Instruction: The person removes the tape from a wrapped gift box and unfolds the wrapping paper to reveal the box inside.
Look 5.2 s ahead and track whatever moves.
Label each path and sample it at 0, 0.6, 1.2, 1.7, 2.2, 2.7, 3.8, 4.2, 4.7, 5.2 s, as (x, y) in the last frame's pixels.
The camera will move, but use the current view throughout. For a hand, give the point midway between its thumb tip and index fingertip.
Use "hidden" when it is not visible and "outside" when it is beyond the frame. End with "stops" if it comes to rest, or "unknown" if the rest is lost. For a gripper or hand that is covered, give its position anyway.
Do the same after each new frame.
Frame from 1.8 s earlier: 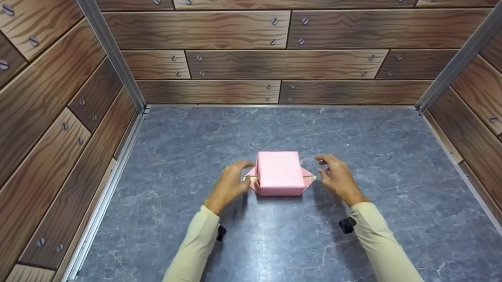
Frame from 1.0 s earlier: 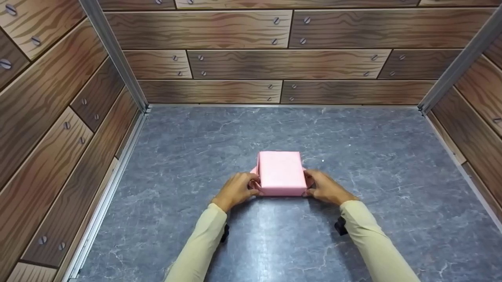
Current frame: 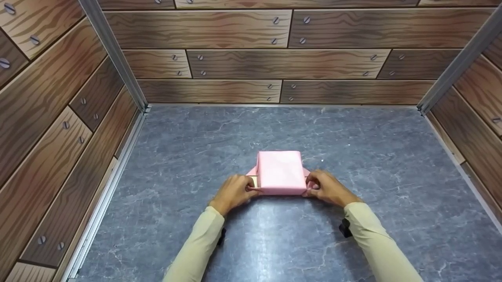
pink and cream wrapping paper: (280, 173) (280, 170) (279, 161) (279, 161) (281, 164) (280, 174) (283, 192) stops
left hand: (264, 194) (266, 191) (268, 180) (267, 178) (265, 180) (263, 191) (268, 213) (268, 210) (266, 192) (265, 174)
right hand: (312, 191) (311, 188) (303, 181) (306, 182) (308, 183) (312, 188) (313, 205) (310, 202) (307, 187) (308, 176)

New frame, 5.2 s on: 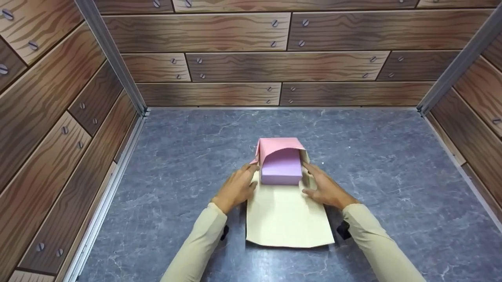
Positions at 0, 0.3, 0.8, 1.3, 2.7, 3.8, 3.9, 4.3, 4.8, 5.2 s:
pink and cream wrapping paper: (284, 194) (285, 194) (286, 190) (286, 187) stops
left hand: (266, 178) (272, 174) (268, 155) (264, 146) (262, 152) (265, 196) (264, 191) (261, 163) (260, 161) (263, 178)
right hand: (309, 179) (309, 171) (314, 159) (309, 151) (303, 154) (313, 191) (312, 187) (305, 162) (305, 160) (309, 174)

